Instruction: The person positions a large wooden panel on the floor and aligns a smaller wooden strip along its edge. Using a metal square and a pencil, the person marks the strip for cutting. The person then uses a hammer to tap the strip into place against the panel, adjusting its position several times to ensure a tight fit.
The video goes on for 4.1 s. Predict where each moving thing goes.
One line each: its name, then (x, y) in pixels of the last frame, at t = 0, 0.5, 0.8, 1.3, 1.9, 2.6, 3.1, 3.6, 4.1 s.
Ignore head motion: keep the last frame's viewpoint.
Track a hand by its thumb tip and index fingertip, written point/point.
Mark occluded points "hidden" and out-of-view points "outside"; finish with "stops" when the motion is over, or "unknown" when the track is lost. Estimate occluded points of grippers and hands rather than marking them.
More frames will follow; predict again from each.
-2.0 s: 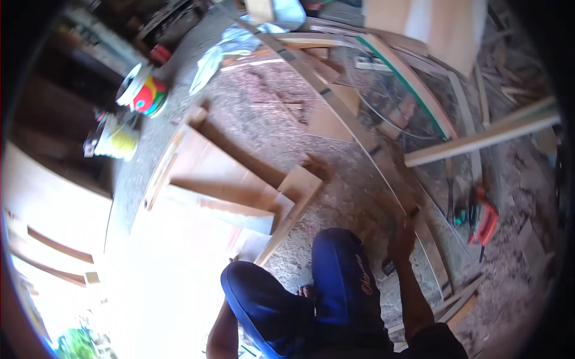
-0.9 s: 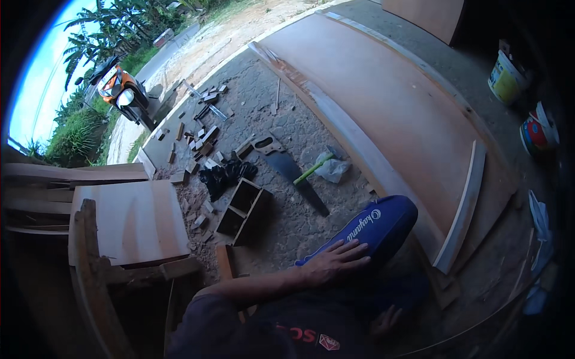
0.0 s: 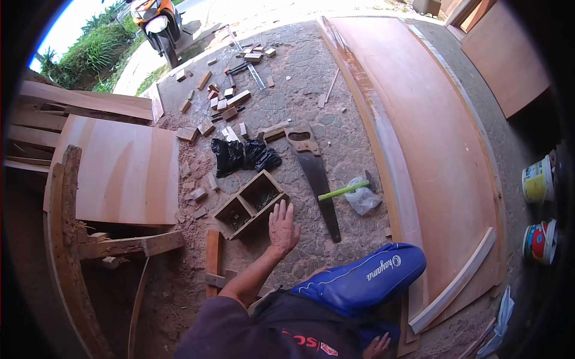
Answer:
short pale wooden strip: (458, 283) (458, 283) (458, 283) (458, 283) (458, 283) (458, 283) (458, 283) (458, 283) (452, 271)
green pencil: hidden hidden hidden hidden hidden (355, 202) (376, 236) (398, 274) (422, 302)
wooden two-compartment box: (251, 206) (250, 231) (251, 235) (249, 238) (249, 238) (249, 238) (249, 238) (249, 238) hidden
hammer with lime-green handle: (346, 189) (346, 189) (346, 189) (346, 189) (346, 189) (337, 168) (341, 165) stops
small clear plastic bag: (362, 197) (362, 197) (362, 197) (362, 197) (362, 197) (364, 184) (350, 166) stops
left hand: (299, 228)/(290, 205) (260, 246)/(262, 244) (278, 221)/(278, 219) (303, 175)/(301, 176) (277, 191)/(275, 190) (355, 179)/(355, 174) (348, 210)/(353, 210) (433, 279)/(436, 276) (415, 289)/(417, 284)
right hand: (377, 335)/(388, 331) (385, 332)/(393, 328) (386, 334)/(394, 330) (385, 334)/(392, 331) (384, 331)/(391, 327) (383, 334)/(390, 330) (381, 331)/(389, 330) (419, 280)/(437, 279) (427, 303)/(423, 307)

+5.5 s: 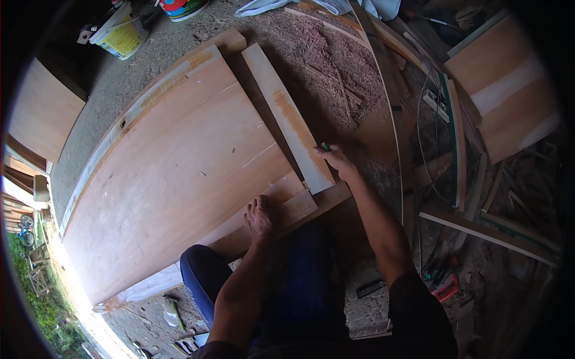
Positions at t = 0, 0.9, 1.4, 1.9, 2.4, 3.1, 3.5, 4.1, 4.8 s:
short pale wooden strip: (287, 117) (280, 116) (281, 117) (275, 117) (276, 117) (272, 114) (272, 114) (270, 114) (272, 153)
green pencil: (325, 147) (325, 152) (325, 154) (317, 149) (318, 151) (299, 178) (300, 179) (307, 155) (332, 185)
left hand: (270, 205)/(266, 200) (273, 205)/(270, 200) (274, 207)/(272, 200) (303, 206)/(282, 190) (324, 200)/(292, 176) (320, 192)/(287, 174) (313, 188)/(290, 173) (313, 192)/(285, 173) (280, 192)/(282, 161)
right hand: (315, 149)/(317, 152) (318, 156)/(318, 147) (314, 154)/(324, 158) (307, 148)/(319, 151) (311, 144)/(320, 150) (295, 185)/(304, 180) (298, 186)/(307, 182) (301, 162)/(313, 137) (323, 208)/(317, 190)

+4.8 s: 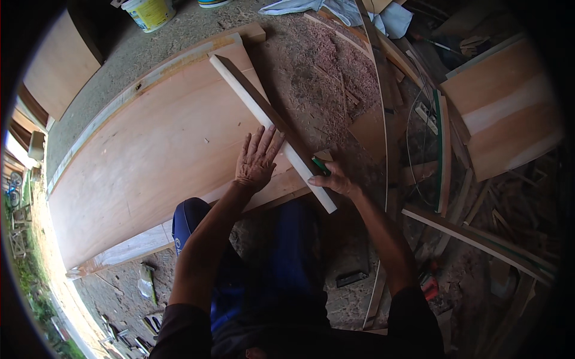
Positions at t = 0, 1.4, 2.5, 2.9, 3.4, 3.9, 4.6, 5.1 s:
short pale wooden strip: (272, 128) (217, 200) (223, 199) (223, 200) (225, 200) (224, 202) (233, 206) (231, 211)
metal try square: (358, 275) (332, 172) (298, 161) (299, 161) (302, 159) (300, 159) (365, 186) (318, 188)
green pencil: (321, 165) (351, 205) (312, 191) (339, 196) (333, 188) (321, 187) (371, 205) (318, 166)
left hand: (273, 166)/(280, 136) (287, 184)/(284, 166) (286, 206)/(295, 177) (285, 206)/(297, 179) (284, 204)/(300, 180) (286, 204)/(301, 180) (280, 178)/(277, 163) (292, 185)/(286, 156)
right hand: (311, 180)/(307, 168) (333, 204)/(335, 204) (295, 186)/(294, 185) (328, 187)/(318, 189) (318, 177)/(322, 184) (313, 181)/(317, 182) (362, 187)/(365, 182) (304, 166)/(315, 170)

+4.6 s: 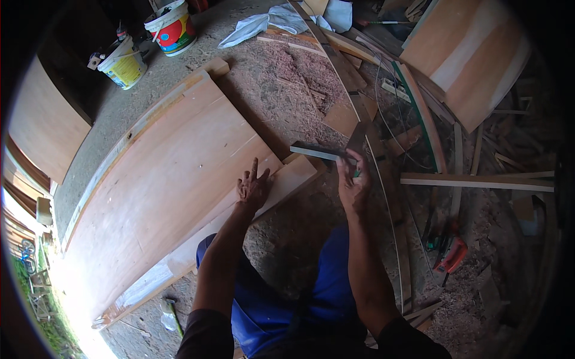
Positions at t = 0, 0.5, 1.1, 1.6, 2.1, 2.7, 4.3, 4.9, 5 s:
short pale wooden strip: (234, 218) (231, 220) (235, 213) (238, 208) (240, 206) (239, 209) (235, 214) stops
metal try square: (343, 154) (305, 177) (300, 171) (296, 170) (291, 165) (290, 165) (296, 140) stops
green pencil: (357, 172) (300, 157) (335, 161) (345, 168) (320, 177) (315, 174) hidden hidden hidden
hand saw with wooden handle: hidden hidden hidden hidden hidden hidden (187, 343) (203, 349) (202, 350)
left hand: (271, 181)/(265, 169) (283, 183)/(269, 157) (270, 181)/(265, 160) (278, 181)/(267, 168) (277, 186)/(265, 172) (278, 190)/(265, 175) (267, 175)/(248, 157) (230, 332)/(226, 328) (229, 333)/(225, 329)
right hand: (342, 158)/(344, 153) (286, 159)/(299, 162) (326, 158)/(328, 153) (346, 155)/(340, 159) (318, 180)/(319, 173) (313, 177)/(312, 170) (333, 196)/(342, 187) (352, 196)/(360, 184) (352, 197)/(360, 185)

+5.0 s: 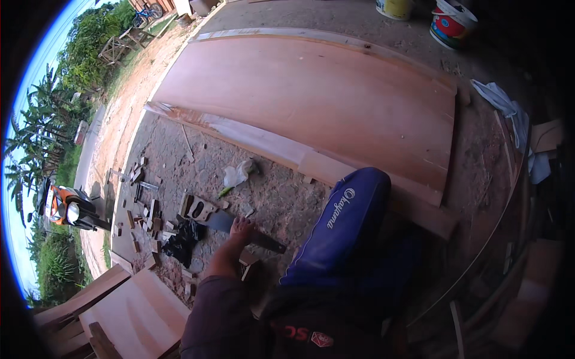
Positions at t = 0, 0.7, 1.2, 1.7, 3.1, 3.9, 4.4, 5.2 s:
short pale wooden strip: (393, 197) (393, 197) (393, 197) (393, 197) (400, 188) (391, 189) (393, 192) (395, 186)
hand saw with wooden handle: (225, 222) (225, 223) (225, 214) (389, 95) (486, 265) (479, 258) (485, 266) (481, 280)
left hand: (251, 233)/(252, 227) (242, 226)/(245, 214) (208, 215)/(207, 211) (331, 74)/(329, 85) (404, 204)/(427, 182) (426, 214)/(432, 208) (424, 213)/(428, 207) (433, 220)/(432, 206)
right hand: (426, 274)/(437, 274) (413, 288)/(425, 287) (414, 278)/(429, 277) (381, 225)/(405, 207) (435, 292)/(447, 283) (427, 309)/(439, 305) (429, 301)/(439, 291) (424, 307)/(438, 302)

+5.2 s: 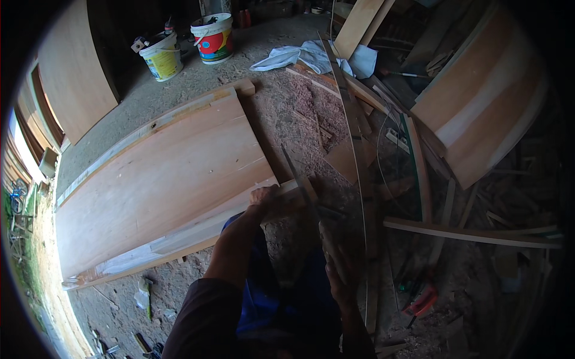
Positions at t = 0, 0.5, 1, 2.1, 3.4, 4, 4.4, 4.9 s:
hand saw with wooden handle: (312, 208) (311, 213) (306, 221) (312, 219) (315, 232) (306, 212) (296, 185) (297, 182)
left hand: (285, 200)/(277, 191) (280, 197)/(273, 190) (279, 199)/(271, 191) (285, 183)/(274, 187) (286, 181)/(273, 186) (284, 190)/(273, 184) stops
right hand: (328, 265)/(337, 249) (327, 261)/(335, 244) (306, 271)/(317, 252) (326, 265)/(334, 247) (328, 281)/(335, 263) (320, 256)/(326, 239) (305, 222)/(312, 205) (309, 227)/(315, 209)

